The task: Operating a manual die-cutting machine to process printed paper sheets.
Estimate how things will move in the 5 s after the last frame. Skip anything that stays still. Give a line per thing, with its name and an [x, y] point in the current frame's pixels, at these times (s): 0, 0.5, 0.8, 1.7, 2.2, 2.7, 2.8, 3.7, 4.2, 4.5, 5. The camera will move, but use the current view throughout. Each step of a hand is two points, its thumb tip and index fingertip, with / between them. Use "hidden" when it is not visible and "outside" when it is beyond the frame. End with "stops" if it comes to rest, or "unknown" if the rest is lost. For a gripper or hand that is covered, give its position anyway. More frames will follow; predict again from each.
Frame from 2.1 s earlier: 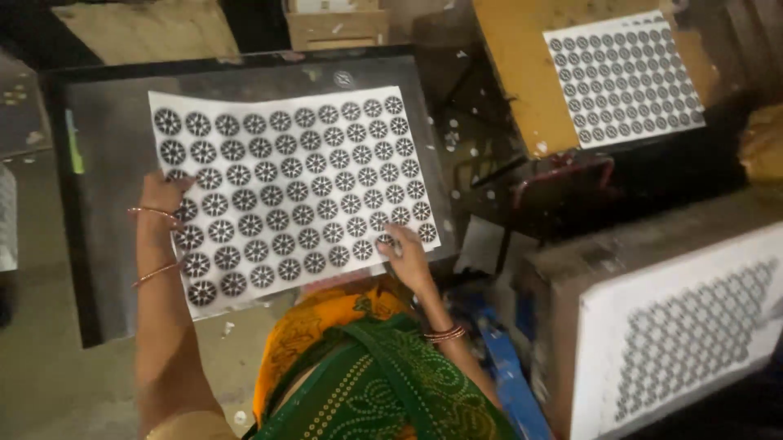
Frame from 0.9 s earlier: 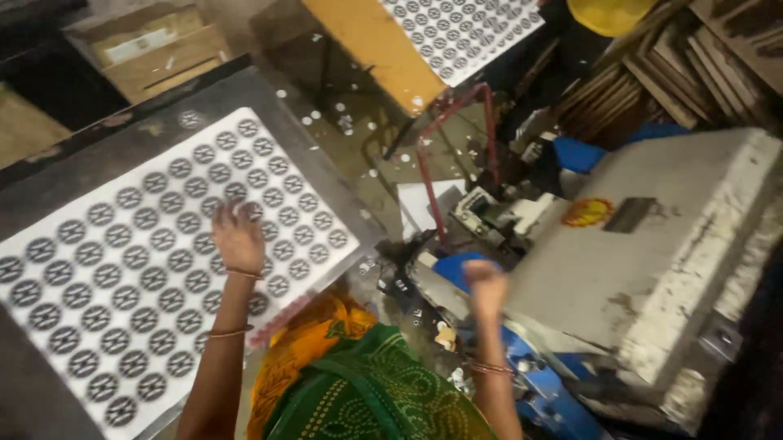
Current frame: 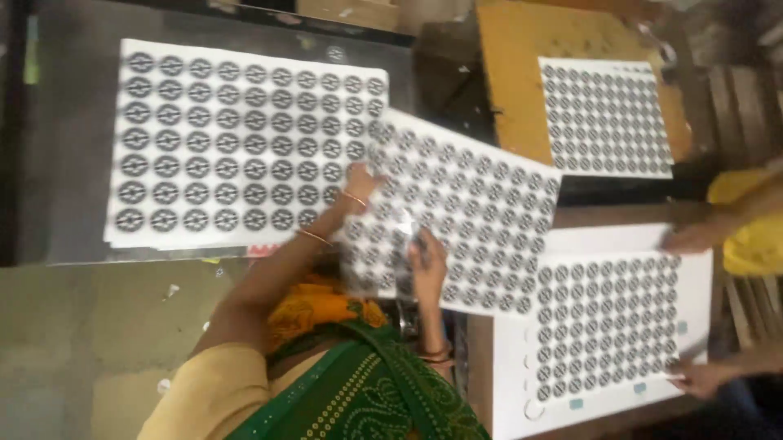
white sheet printed with black wheels: [453, 218] [213, 159] [215, 164] [246, 174] [246, 174] [246, 174] hidden hidden hidden hidden hidden
white sheet printed with black wheels: [607, 325] hidden hidden hidden [563, 357] [343, 185] [257, 170] [244, 184] [212, 167] stops
white sheet printed with black wheels: [604, 120] [604, 120] [604, 120] [604, 120] [604, 120] [604, 120] [604, 120] hidden hidden outside [404, 243]
left hand: [382, 179]/[364, 173] [115, 102]/[102, 93] [142, 75]/[129, 63] [354, 199]/[358, 180] [432, 282]/[440, 276] [249, 146]/[251, 136] [156, 117]/[138, 113] [140, 78]/[123, 61] [349, 202]/[357, 183] [404, 278]/[412, 263] [312, 186]/[312, 179]
right hand: [415, 245]/[425, 231] [312, 219]/[327, 198] [332, 269]/[365, 220] outside [518, 318]/[540, 321] [377, 254]/[381, 240] [334, 239]/[342, 223] [344, 270]/[369, 253] outside [605, 419]/[593, 419] [382, 279]/[396, 260]

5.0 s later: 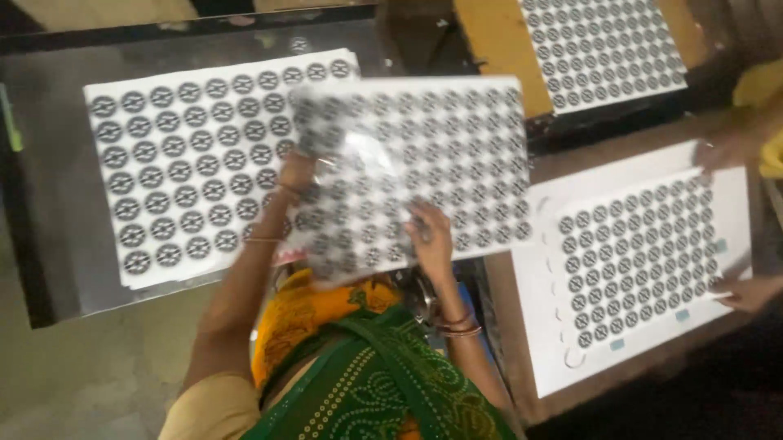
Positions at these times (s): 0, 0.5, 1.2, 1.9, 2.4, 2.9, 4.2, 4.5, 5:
white sheet printed with black wheels: [414, 174] [173, 143] [197, 143] [235, 168] [235, 168] hidden hidden hidden hidden
white sheet printed with black wheels: [639, 259] hidden hidden [694, 314] [460, 188] [185, 150] [248, 189] stops
white sheet printed with black wheels: [602, 46] [602, 46] [602, 46] [602, 46] [602, 46] [602, 46] hidden [664, 328] [406, 180]
left hand: [315, 159]/[313, 153] [85, 123]/[68, 123] [127, 89]/[105, 70] [411, 203]/[416, 190] [361, 169]/[359, 167] [81, 121]/[64, 123] [358, 179]/[358, 162] [450, 247]/[452, 237] [297, 162]/[300, 155]
right hand: [403, 219]/[412, 200] [324, 205]/[344, 174] [366, 230]/[389, 204] [673, 319]/[659, 328] [408, 221]/[425, 201] [305, 199]/[324, 173] outside [612, 309]/[621, 326] [419, 240]/[424, 225]

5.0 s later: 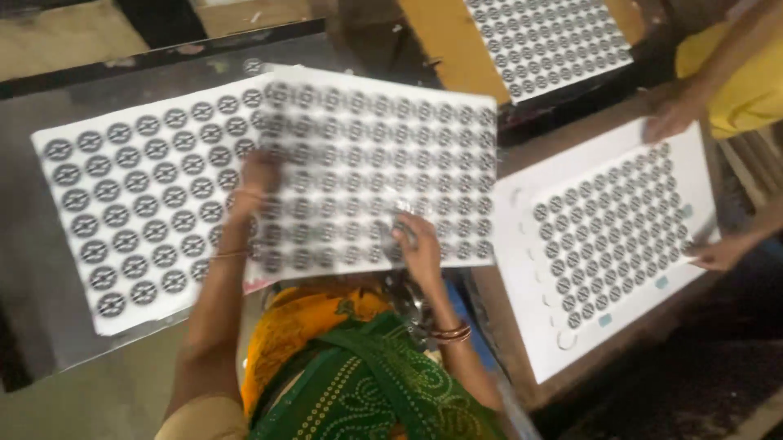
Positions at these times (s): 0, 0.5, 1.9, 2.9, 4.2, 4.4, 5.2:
white sheet printed with black wheels: [377, 174] [145, 180] [213, 208] hidden hidden hidden hidden
white sheet printed with black wheels: [612, 235] hidden [665, 297] [147, 190] [206, 199] [206, 199] hidden
white sheet printed with black wheels: [548, 39] [548, 39] [548, 39] [548, 39] [626, 245] [645, 296] [176, 185]
left hand: [272, 168]/[275, 161] [52, 168]/[32, 166] [406, 232]/[410, 217] [34, 159]/[18, 160] [356, 198]/[355, 181] [407, 237]/[412, 222] [58, 175]/[54, 177]
right hand: [394, 230]/[399, 215] [293, 225]/[323, 181] [683, 324]/[668, 327] [291, 221]/[307, 188] [743, 398]/[722, 387] [637, 318]/[639, 305] [295, 217]/[304, 195]

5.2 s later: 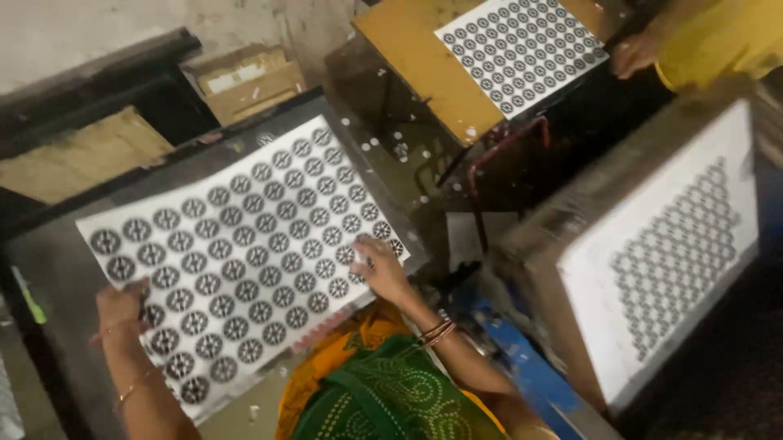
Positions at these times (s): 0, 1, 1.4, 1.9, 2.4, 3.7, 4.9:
white sheet printed with black wheels: [675, 257] hidden hidden [535, 240] [270, 254] [244, 258] [244, 258]
white sheet printed with black wheels: [521, 49] [521, 49] [521, 49] [521, 49] [521, 49] hidden [282, 252]
left hand: [149, 278]/[145, 281] [162, 237]/[144, 231] [364, 232]/[357, 216] [450, 262]/[450, 254] [172, 255]/[161, 252] [109, 241]/[105, 225] [182, 279]/[182, 284]
right hand: [352, 267]/[354, 245] [396, 291]/[405, 258] [754, 341]/[734, 342] [493, 252]/[506, 244] [375, 256]/[374, 242] [498, 305]/[507, 285] [380, 277]/[376, 261]

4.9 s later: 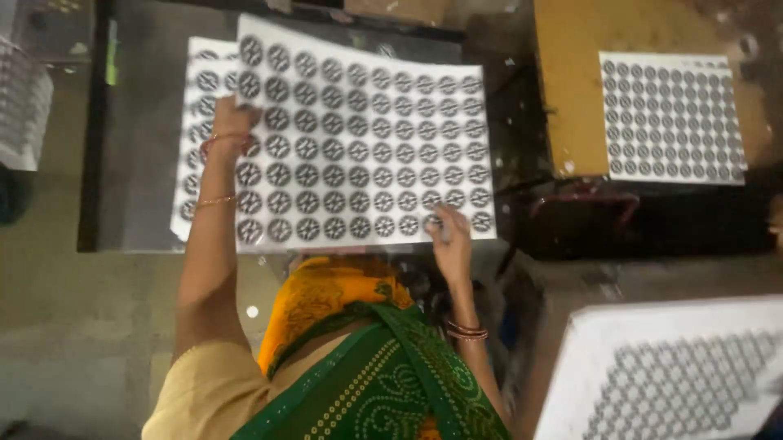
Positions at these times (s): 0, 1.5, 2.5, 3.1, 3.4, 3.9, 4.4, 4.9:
white sheet printed with black wheels: [361, 147] [303, 161] hidden hidden hidden hidden hidden hidden
white sheet printed with black wheels: [679, 389] hidden [308, 168] [305, 171] [295, 157] [293, 181] [293, 181] hidden
white sheet printed with black wheels: [670, 120] [670, 120] [670, 120] hidden hidden hidden [552, 303] [323, 180]
left hand: [261, 113]/[257, 117] [411, 178]/[415, 164] [203, 103]/[200, 102] [211, 78]/[206, 67] [226, 63]/[215, 44] [424, 205]/[432, 190] [485, 274]/[483, 273] [233, 114]/[224, 115]
right hand: [432, 225]/[437, 210] outside [403, 247]/[413, 228] [401, 257]/[429, 233] [404, 259]/[431, 244] outside [512, 297]/[540, 295] [404, 252]/[412, 234]

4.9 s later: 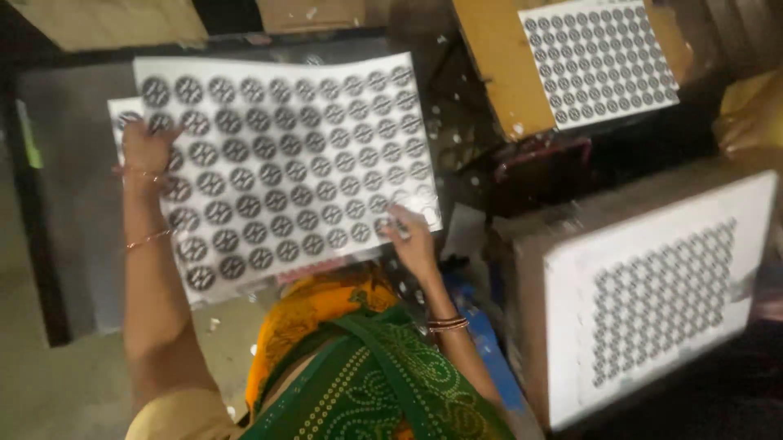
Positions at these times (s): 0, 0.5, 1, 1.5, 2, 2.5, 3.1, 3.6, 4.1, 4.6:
white sheet printed with black wheels: [291, 171] [258, 170] [259, 169] [288, 197] [288, 197] hidden hidden hidden hidden hidden
white sheet printed with black wheels: [663, 299] hidden hidden hidden [550, 240] [271, 168] [262, 174] [276, 168] [300, 200] [300, 200]
white sheet printed with black wheels: [597, 64] [597, 64] [597, 64] [597, 64] [597, 64] [597, 64] [597, 64] [597, 64] [597, 64] [498, 220]
left hand: [184, 126]/[175, 129] [159, 98]/[133, 91] [194, 109]/[168, 100] [408, 203]/[409, 187] [463, 228]/[460, 222] [156, 120]/[145, 117] [152, 95]/[139, 96] [264, 131]/[254, 115] [456, 250]/[463, 236] [412, 207]/[414, 198]
right hand: [388, 225]/[392, 206] [382, 254]/[409, 202] [404, 253]/[426, 230] outside [483, 249]/[497, 241] [366, 221]/[374, 201] [383, 250]/[409, 212] [436, 272]/[443, 260] [754, 426]/[732, 426] [448, 259]/[461, 239]

